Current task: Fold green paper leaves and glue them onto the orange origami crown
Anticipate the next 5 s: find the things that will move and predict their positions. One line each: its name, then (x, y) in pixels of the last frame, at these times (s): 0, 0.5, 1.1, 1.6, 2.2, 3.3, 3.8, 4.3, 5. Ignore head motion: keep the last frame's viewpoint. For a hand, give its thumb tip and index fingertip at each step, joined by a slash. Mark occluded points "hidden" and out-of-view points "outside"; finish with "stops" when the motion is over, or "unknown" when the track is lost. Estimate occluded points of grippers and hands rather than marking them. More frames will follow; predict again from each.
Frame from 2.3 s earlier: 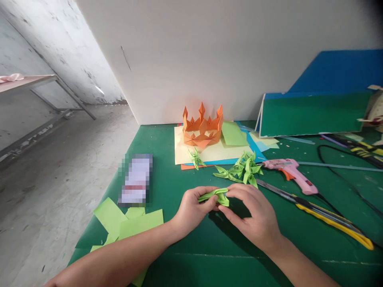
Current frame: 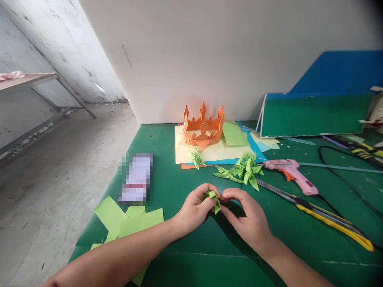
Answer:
left hand: (219, 197)/(220, 198) (223, 198)/(219, 193) (224, 198)/(218, 194) (224, 200)/(220, 195) (227, 201)/(225, 196) (226, 203)/(217, 195) (226, 206)/(217, 199) (227, 207)/(219, 200) (224, 199)/(213, 187)
right hand: (221, 204)/(222, 198) (223, 201)/(223, 196) (222, 201)/(221, 200) (223, 203)/(224, 203) (227, 198)/(228, 204) (228, 197)/(226, 203) (226, 205)/(221, 204) (227, 204)/(225, 205) (223, 198)/(230, 199)

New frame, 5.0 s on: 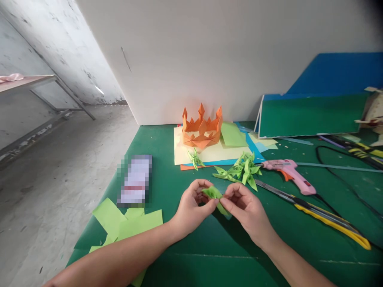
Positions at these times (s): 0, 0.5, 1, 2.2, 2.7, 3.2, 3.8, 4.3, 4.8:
left hand: (222, 200)/(211, 188) (218, 198)/(210, 195) (220, 203)/(224, 197) (221, 203)/(220, 194) (217, 206)/(221, 196) (220, 203)/(221, 200) (219, 206)/(223, 198) (225, 204)/(222, 195) (222, 199)/(221, 192)
right hand: (221, 198)/(228, 200) (225, 195)/(222, 193) (221, 196)/(224, 198) (228, 197)/(226, 191) (225, 199)/(225, 200) (224, 203)/(223, 205) (225, 201)/(225, 205) (226, 200)/(226, 204) (223, 200)/(224, 201)

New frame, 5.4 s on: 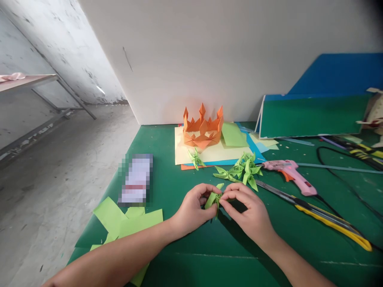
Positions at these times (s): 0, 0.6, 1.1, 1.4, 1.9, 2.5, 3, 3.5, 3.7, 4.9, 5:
folded green paper leaf: (215, 199) (219, 199) (218, 200) (219, 199) (219, 205) (222, 199) (221, 206) (222, 203) (222, 202) (219, 206) (220, 206)
left hand: (218, 205)/(220, 194) (221, 202)/(224, 194) (214, 197)/(219, 196) (217, 199)/(219, 193) (216, 201)/(218, 207) (216, 195)/(222, 196) (213, 200)/(220, 207) (217, 203)/(223, 202) (220, 204)/(223, 202) (214, 207)/(217, 202) (215, 205)/(217, 203)

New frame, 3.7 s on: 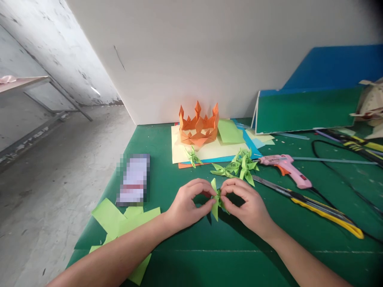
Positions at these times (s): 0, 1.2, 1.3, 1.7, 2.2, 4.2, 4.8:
folded green paper leaf: (216, 199) (214, 202) (214, 202) (215, 204) (216, 204) (205, 186) (205, 184)
pink hot glue gun: (285, 166) (285, 166) (285, 166) (285, 166) (285, 166) (295, 147) (265, 154)
left hand: (214, 200)/(216, 198) (209, 204)/(212, 198) (210, 201)/(212, 200) (211, 201)/(212, 203) (213, 201)/(215, 205) (205, 186)/(204, 180) (205, 188)/(202, 180)
right hand: (223, 196)/(224, 199) (221, 199)/(220, 202) (222, 200)/(220, 203) (223, 203)/(220, 203) (222, 199)/(221, 205) (286, 162)/(300, 151) (258, 170)/(259, 168)

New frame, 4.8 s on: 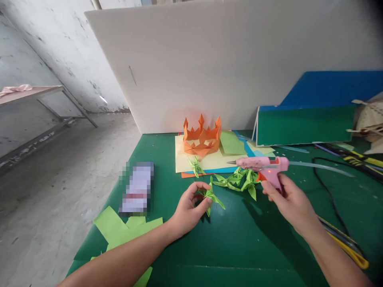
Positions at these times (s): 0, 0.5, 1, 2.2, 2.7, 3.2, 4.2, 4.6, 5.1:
folded green paper leaf: (212, 195) (208, 192) (207, 191) (210, 194) (210, 193) (212, 193) (215, 199) (220, 200) (225, 207)
pink hot glue gun: (267, 168) (256, 186) (254, 205) (255, 203) (257, 201) (281, 178) (289, 179) stops
left hand: (212, 199)/(209, 191) (209, 195)/(206, 182) (209, 194)/(208, 183) (212, 196)/(211, 185) (212, 196)/(213, 186) (213, 196)/(214, 187) (215, 201)/(214, 190) (222, 205)/(222, 192) (224, 215)/(228, 200)
right hand: (262, 183)/(262, 181) (248, 196)/(244, 189) (248, 212)/(246, 204) (249, 213)/(244, 203) (251, 210)/(247, 203) (273, 188)/(274, 182) (294, 184)/(300, 183) (237, 214)/(244, 202) (235, 212)/(234, 213)

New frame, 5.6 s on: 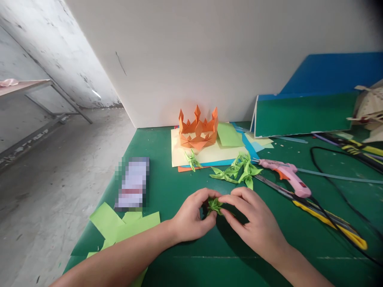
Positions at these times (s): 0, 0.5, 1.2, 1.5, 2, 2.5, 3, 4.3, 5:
left hand: (214, 213)/(222, 201) (214, 216)/(223, 205) (214, 221)/(223, 211) (214, 220)/(223, 209) (214, 217)/(223, 206) (216, 220)/(224, 207) (217, 211)/(219, 209) (219, 210)/(218, 200) (222, 217)/(223, 206)
right hand: (227, 207)/(220, 201) (226, 208)/(220, 208) (224, 211)/(224, 216) (222, 210)/(222, 215) (225, 210)/(222, 209) (226, 206)/(224, 212) (226, 206)/(225, 212) (229, 202)/(226, 206) (224, 209)/(223, 214)

